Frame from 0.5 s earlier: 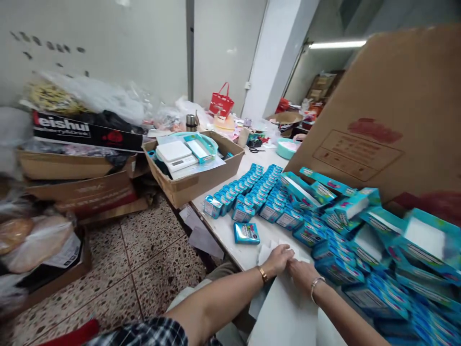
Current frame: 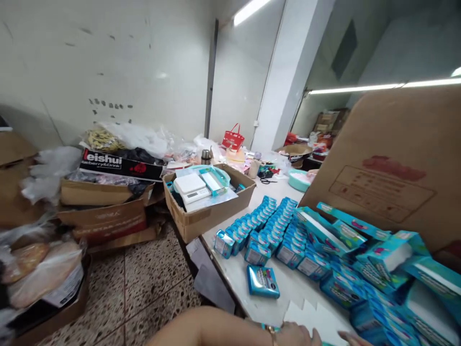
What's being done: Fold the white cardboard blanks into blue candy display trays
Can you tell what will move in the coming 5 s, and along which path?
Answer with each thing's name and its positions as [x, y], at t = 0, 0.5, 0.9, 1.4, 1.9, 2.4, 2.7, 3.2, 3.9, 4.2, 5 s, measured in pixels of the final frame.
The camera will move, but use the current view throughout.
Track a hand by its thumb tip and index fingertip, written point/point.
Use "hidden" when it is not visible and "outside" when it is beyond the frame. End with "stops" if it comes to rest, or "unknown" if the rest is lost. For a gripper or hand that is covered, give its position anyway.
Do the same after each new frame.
white cardboard blank / blue display tray: outside outside outside outside outside outside outside outside outside outside [451, 255]

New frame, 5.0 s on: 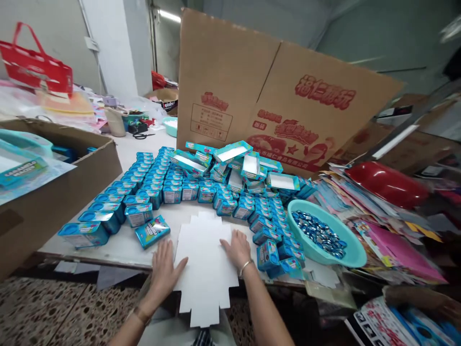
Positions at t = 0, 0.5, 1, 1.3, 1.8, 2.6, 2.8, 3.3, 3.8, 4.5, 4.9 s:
white cardboard blank / blue display tray: [205, 266] [205, 264] [201, 267] [201, 268] [196, 283] [197, 282] [198, 283] [194, 280] [194, 263] [194, 264] [198, 248]
left hand: [183, 257]/[173, 241] [184, 248]/[177, 234] [172, 216]/[185, 204] [182, 216]/[189, 205] [193, 216]/[189, 210] [195, 213]/[197, 210] [195, 213]/[198, 211] [191, 210]/[197, 212] [192, 250]/[199, 238] [189, 249]/[192, 252] [172, 233]/[155, 218]
right hand: [225, 236]/[231, 227] [229, 233]/[228, 229] [229, 233]/[225, 216] [231, 226]/[225, 214] [214, 220]/[211, 219] [199, 230]/[199, 228] [199, 231]/[199, 229] [200, 229]/[199, 230] [221, 227]/[225, 230] [209, 243]/[207, 242] [207, 240]/[200, 213]

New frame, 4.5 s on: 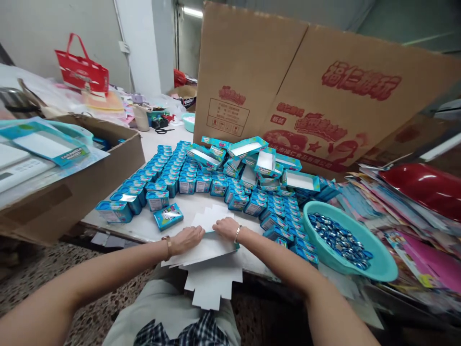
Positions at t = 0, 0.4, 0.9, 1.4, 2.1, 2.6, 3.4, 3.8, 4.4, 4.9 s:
white cardboard blank / blue display tray: [202, 249] [207, 235] [208, 257] [206, 261] [201, 247] [202, 249] [230, 140] stops
white cardboard blank / blue display tray: [214, 277] [214, 277] [214, 277] [214, 277] [214, 277] [214, 277] [214, 277] [214, 277] [209, 256] [205, 262]
left hand: [199, 235]/[202, 238] [185, 217]/[170, 202] [204, 233]/[206, 218] [203, 232]/[204, 217] [194, 235]/[206, 227] [192, 236]/[194, 237] [190, 231]/[184, 218] [199, 247]/[193, 226] [196, 210]/[202, 206] [208, 207]/[210, 202]
right hand: [218, 233]/[216, 231] [216, 228]/[211, 203] [217, 216]/[214, 223] [213, 224]/[213, 225] [224, 230]/[226, 236] [214, 232]/[214, 232] [237, 204]/[239, 197] [232, 236]/[237, 230] [242, 226]/[237, 215] [229, 216]/[229, 214]

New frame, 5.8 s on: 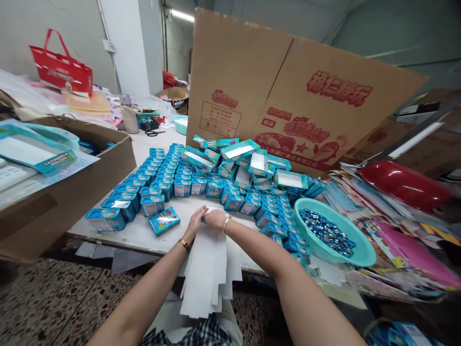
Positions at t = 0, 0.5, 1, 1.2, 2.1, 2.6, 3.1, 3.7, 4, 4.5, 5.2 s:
white cardboard blank / blue display tray: [204, 266] [205, 246] [205, 246] [206, 249] [206, 256] [203, 261] [199, 260] [199, 244] [195, 247] [196, 238] [221, 131]
left hand: [205, 209]/[208, 207] [197, 237]/[207, 224] [197, 235]/[201, 237] [202, 234]/[204, 236] [205, 234]/[204, 222] [201, 232]/[199, 219] [201, 234]/[199, 218] [199, 239]/[208, 225] [184, 237]/[185, 238] [186, 224]/[187, 216] [195, 248]/[193, 229]
right hand: [208, 221]/[207, 220] [230, 216]/[231, 221] [221, 230]/[220, 229] [211, 236]/[206, 233] [215, 216]/[213, 219] [210, 225]/[205, 220] unknown

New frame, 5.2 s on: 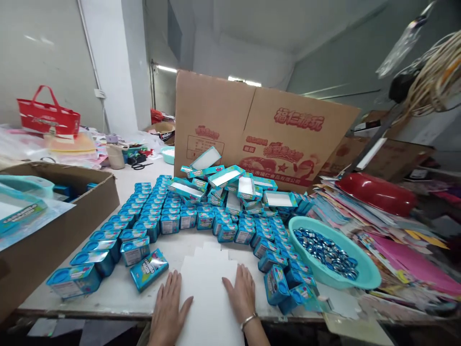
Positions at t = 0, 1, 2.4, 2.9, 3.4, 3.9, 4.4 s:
white cardboard blank / blue display tray: [207, 300] [206, 306] [188, 315] [186, 312] [200, 312] [204, 312] [202, 320]
left hand: [188, 301]/[184, 276] [188, 264]/[193, 252] [192, 281]/[198, 264] [193, 296]/[196, 282] [187, 285]/[190, 287] [182, 273]/[168, 260] [192, 260]/[183, 248]
right hand: [229, 280]/[238, 267] [235, 264]/[233, 243] [212, 264]/[209, 257] [205, 279]/[206, 272] [192, 289]/[189, 279] [202, 266]/[199, 261] [213, 253]/[205, 264]

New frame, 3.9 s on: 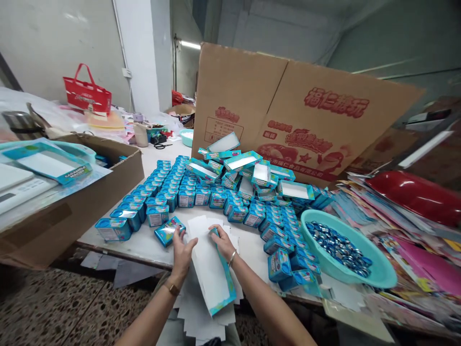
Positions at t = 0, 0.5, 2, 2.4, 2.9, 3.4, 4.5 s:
white cardboard blank / blue display tray: [211, 268] [209, 274] [204, 256] [202, 256] [200, 262] [195, 283] [207, 284]
left hand: [195, 236]/[183, 224] [204, 227]/[196, 217] [199, 242]/[209, 230] [196, 249]/[198, 239] [199, 246]/[200, 238] [202, 237]/[203, 231] [201, 234]/[209, 237]
right hand: [212, 234]/[209, 230] [222, 225]/[214, 233] [213, 239]/[213, 237] [217, 244]/[214, 233] [235, 249]/[239, 239] [217, 251]/[223, 245] [215, 247]/[215, 244]

